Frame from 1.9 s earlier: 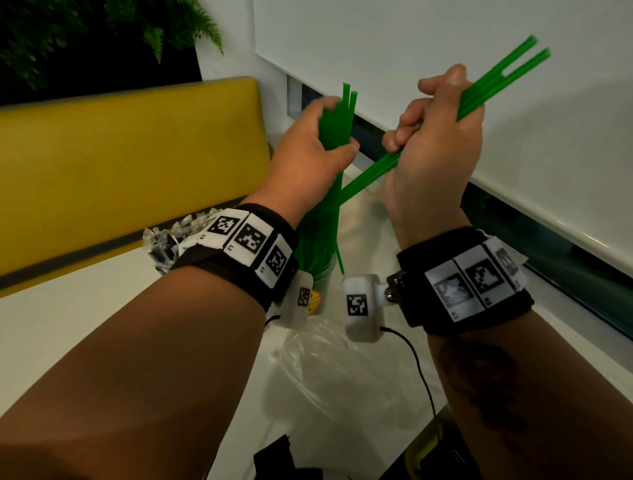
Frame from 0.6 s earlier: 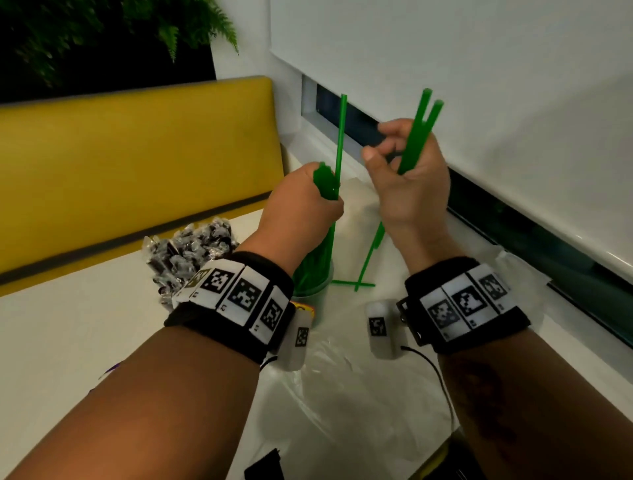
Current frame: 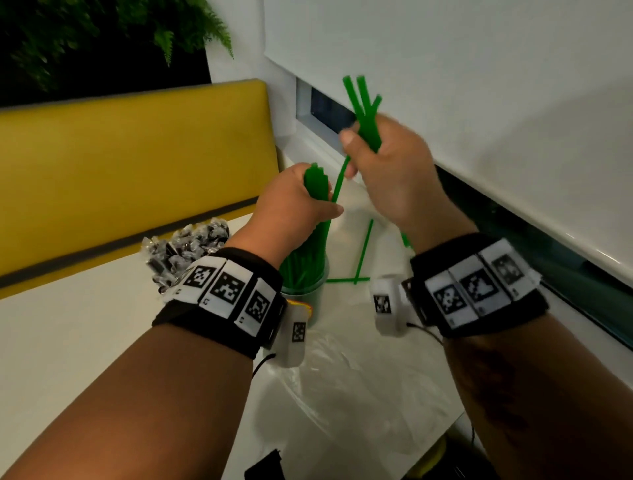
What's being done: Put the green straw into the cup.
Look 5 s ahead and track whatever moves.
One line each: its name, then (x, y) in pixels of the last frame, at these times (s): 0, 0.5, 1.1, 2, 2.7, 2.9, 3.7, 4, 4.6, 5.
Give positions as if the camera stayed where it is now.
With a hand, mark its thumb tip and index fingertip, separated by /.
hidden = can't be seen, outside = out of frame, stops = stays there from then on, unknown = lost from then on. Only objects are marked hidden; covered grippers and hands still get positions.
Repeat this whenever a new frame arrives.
clear plastic cup with orange label: (306, 299) (306, 299) (306, 299) hidden hidden (316, 286) (320, 323) (322, 319) (326, 319) (329, 319)
large bundle of green straws: (310, 242) (311, 242) (313, 278) hidden (298, 241) (297, 244) (309, 245) (312, 245) (311, 247) (321, 254)
small bunch of green straws: (376, 153) (439, 183) (412, 192) hidden (407, 142) (394, 153) (366, 219) (363, 197) (349, 199) (355, 204)
left hand: (349, 208)/(328, 193) (355, 185)/(309, 127) (356, 212)/(339, 180) (337, 227)/(326, 221) (337, 263)/(252, 219) (339, 276)/(254, 233) (338, 274)/(273, 227) (341, 275)/(274, 231) (339, 274)/(273, 235) (348, 289)/(301, 245)
right hand: (347, 127)/(346, 141) (423, 141)/(413, 161) (391, 169)/(398, 183) (319, 270)/(324, 269) (388, 148)/(382, 142) (367, 157)/(362, 152) (349, 220)/(345, 226) (337, 195)/(347, 189) (347, 199)/(339, 214) (366, 213)/(355, 201)

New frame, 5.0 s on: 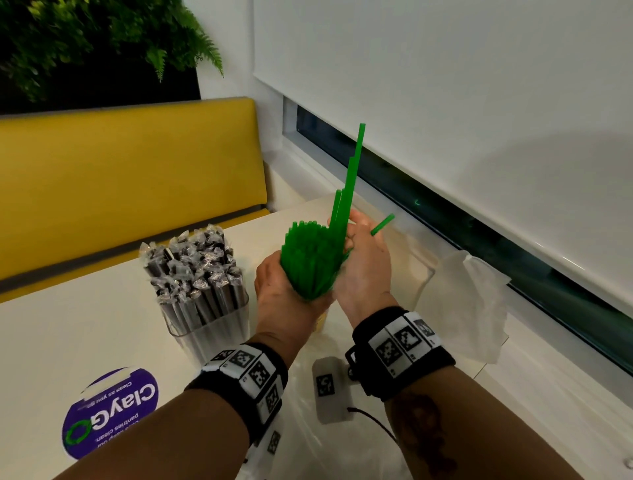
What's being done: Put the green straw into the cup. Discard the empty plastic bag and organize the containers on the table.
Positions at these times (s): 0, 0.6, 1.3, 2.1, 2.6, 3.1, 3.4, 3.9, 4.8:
clear plastic cup with orange label: (319, 319) (318, 322) (321, 320) (323, 322) (323, 322) (328, 300) (321, 298) (318, 279) (301, 300)
large bundle of green straws: (311, 259) (310, 259) (311, 262) (312, 257) (310, 256) (310, 258) (299, 259) (295, 246) (298, 251)
small bunch of green straws: (342, 213) (338, 216) (338, 226) (337, 218) (338, 217) (342, 200) hidden hidden hidden
single green straw: (376, 230) (360, 251) hidden hidden hidden hidden hidden hidden hidden
single green straw: hidden (361, 319) (351, 288) (391, 260) (359, 287) hidden hidden hidden hidden
empty clear plastic bag: (351, 431) (351, 431) (351, 431) (351, 431) (351, 431) (351, 431) (351, 431) (351, 431) (418, 398)
left hand: (336, 292)/(291, 252) (336, 291)/(290, 250) (337, 301)/(287, 249) (339, 294)/(290, 249) (337, 288)/(291, 249) (339, 292)/(294, 252) (334, 286)/(271, 243) (326, 275)/(251, 239) (352, 351)/(367, 346)
right hand: (353, 221)/(342, 210) (344, 259)/(335, 261) (370, 299)/(366, 295) (350, 268)/(346, 260) (338, 275)/(334, 271) (323, 182)/(350, 124) (291, 221)/(303, 182) (324, 170)/(335, 139) (453, 406)/(464, 433)

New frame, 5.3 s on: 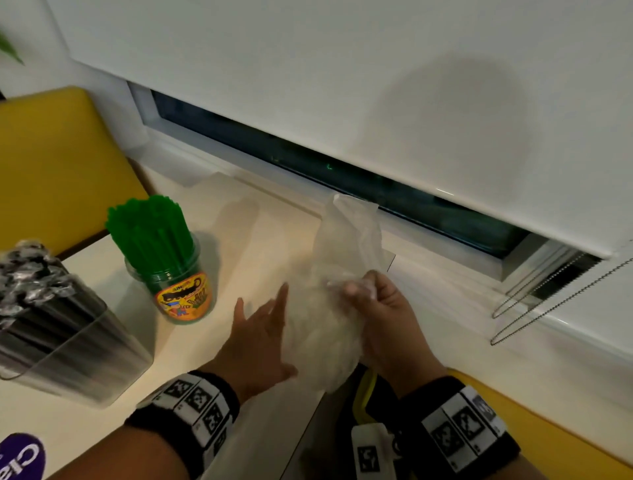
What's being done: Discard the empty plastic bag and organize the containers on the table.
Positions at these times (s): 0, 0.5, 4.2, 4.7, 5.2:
empty clear plastic bag: (321, 327) (302, 320) hidden hidden hidden
left hand: (299, 366)/(288, 286) (307, 318)/(308, 293) unknown
right hand: (341, 286)/(361, 303) (318, 302)/(312, 299) unknown

